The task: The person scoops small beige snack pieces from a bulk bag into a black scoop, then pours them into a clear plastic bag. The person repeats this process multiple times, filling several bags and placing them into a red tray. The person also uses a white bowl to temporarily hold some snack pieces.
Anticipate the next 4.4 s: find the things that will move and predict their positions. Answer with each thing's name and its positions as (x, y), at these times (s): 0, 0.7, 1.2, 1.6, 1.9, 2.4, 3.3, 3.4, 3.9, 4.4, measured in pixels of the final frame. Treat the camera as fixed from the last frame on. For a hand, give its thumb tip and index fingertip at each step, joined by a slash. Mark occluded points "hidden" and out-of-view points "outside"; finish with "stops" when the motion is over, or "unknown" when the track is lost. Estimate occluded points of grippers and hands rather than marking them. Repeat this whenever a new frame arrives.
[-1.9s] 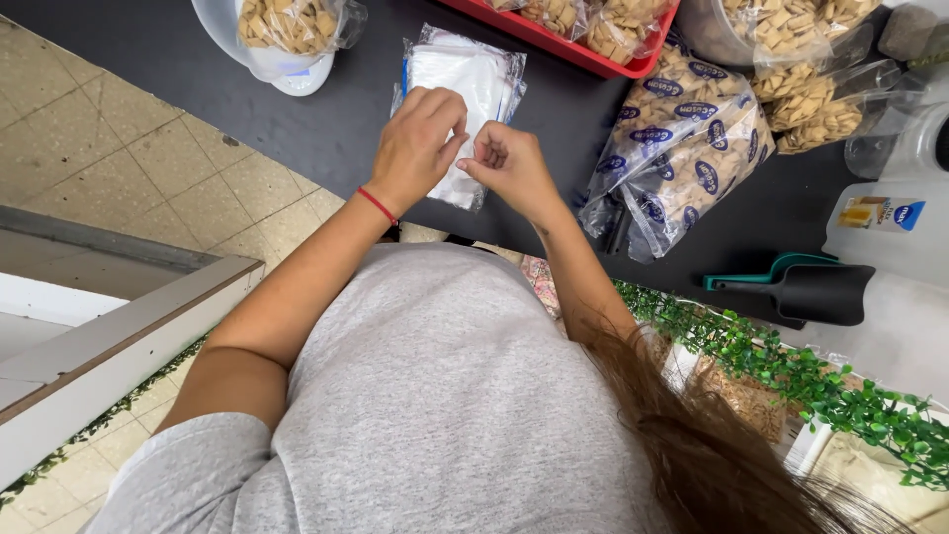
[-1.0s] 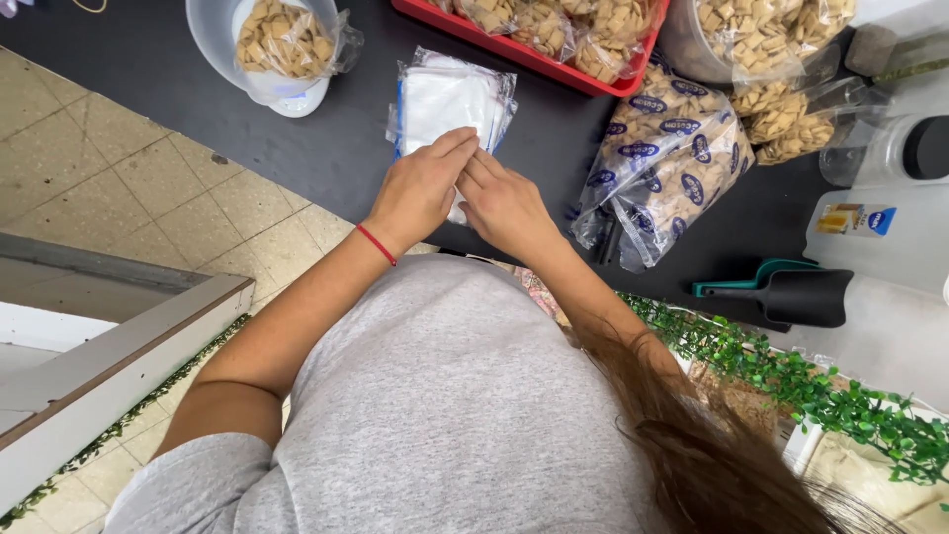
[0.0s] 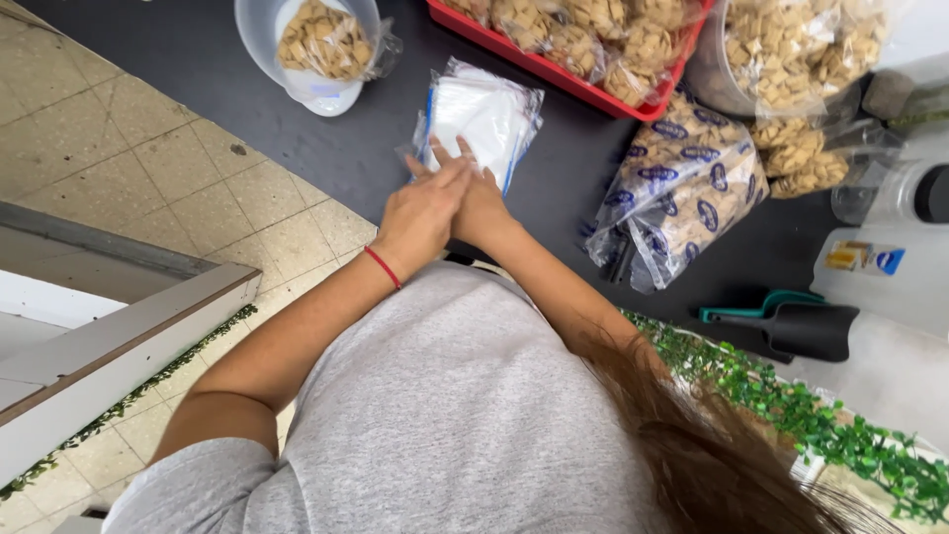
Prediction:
small filled clear bag of snacks: (325, 42) (321, 44) (445, 76) (795, 220) (811, 250) (792, 219) (776, 230) stops
clear plastic bag: (442, 156) (387, 193) (463, 207) (530, 219) (554, 234) (567, 241) (570, 269) (570, 255) (551, 206) (532, 190)
black scoop: (621, 255) (621, 255) (621, 255) (621, 255) (621, 255) (621, 255) (625, 265) (623, 262) (632, 280) (632, 287)
bulk snack bag with blue logos: (685, 185) (685, 185) (685, 185) (685, 185) (685, 185) (685, 185) (685, 185) (685, 185) (685, 205) (674, 203)
left hand: (447, 203)/(470, 171) (366, 202)/(388, 191) (430, 181)/(463, 176) (500, 210)/(539, 213) (527, 223)/(560, 226) (542, 234)/(572, 233) (569, 259)/(577, 268) (575, 268)/(590, 275) (582, 235)/(610, 229) (576, 227)/(589, 219)
right hand: (423, 209)/(412, 176) (358, 39)/(367, 55) (490, 58)/(508, 77) (834, 206)/(830, 228) (855, 244)/(851, 273) (859, 199)/(841, 224) (611, 286)/(629, 277) (613, 271)/(636, 267) (614, 295)/(631, 297) (617, 307)/(635, 308)

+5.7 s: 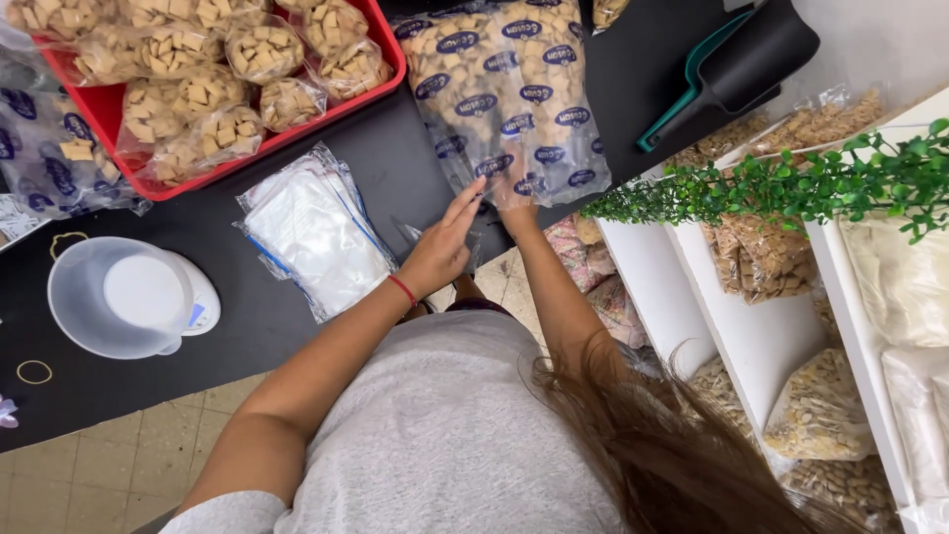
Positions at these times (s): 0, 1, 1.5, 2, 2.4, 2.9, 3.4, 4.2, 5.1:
clear plastic bag: (430, 237) (452, 220) (418, 204) (396, 189) (404, 184) (425, 172) (435, 154) (474, 145) (394, 170)
black scoop: hidden (519, 172) (507, 198) (534, 257) (494, 240) (507, 227) (513, 230) (534, 217) (497, 206)
bulk snack bag with blue logos: (506, 96) (511, 119) stops
left hand: (460, 247)/(487, 199) (437, 215)/(440, 213) (398, 202)/(421, 196) (357, 191)/(384, 168) (373, 189)/(398, 180) (404, 183)/(434, 142) (421, 153)/(412, 153) (444, 147)/(468, 145) (407, 183)/(433, 155)
right hand: (492, 165)/(498, 156) (512, 185)/(520, 174) (531, 227)/(538, 208) (562, 296)/(566, 278) (538, 285)/(540, 256) (543, 277)/(547, 248) (549, 282)/(554, 254) (565, 275)/(574, 248) (539, 249)/(542, 223)

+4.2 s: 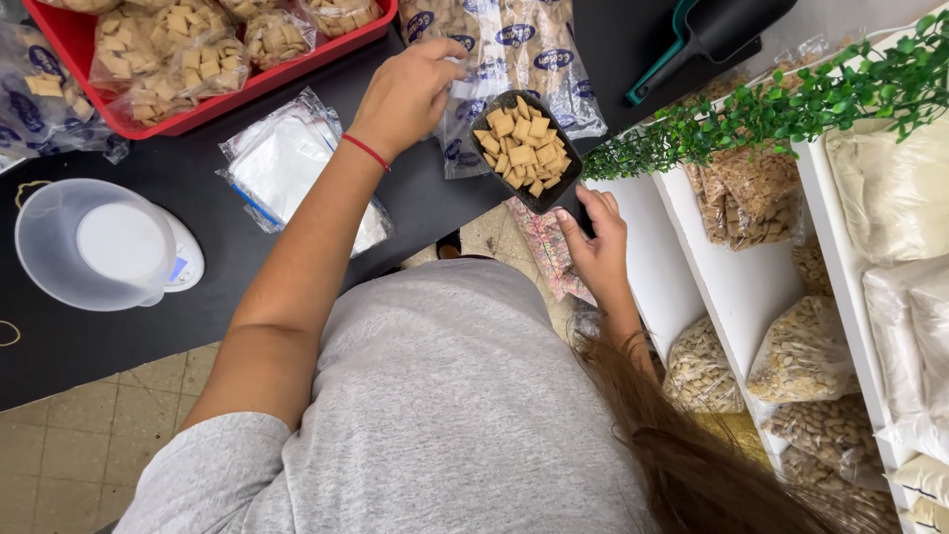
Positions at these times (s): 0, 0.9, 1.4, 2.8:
clear plastic bag: (466, 82) (381, 115) (407, 106) (50, 232)
black scoop: (528, 151) (489, 146) (462, 129) (347, 170)
left hand: (435, 83)/(459, 81) (395, 129)/(422, 100) (406, 137)/(425, 90) (24, 267)/(1, 269)
right hand: (558, 212)/(567, 186) (531, 191)/(533, 166) (510, 158)/(511, 136) (417, 199)/(406, 172)

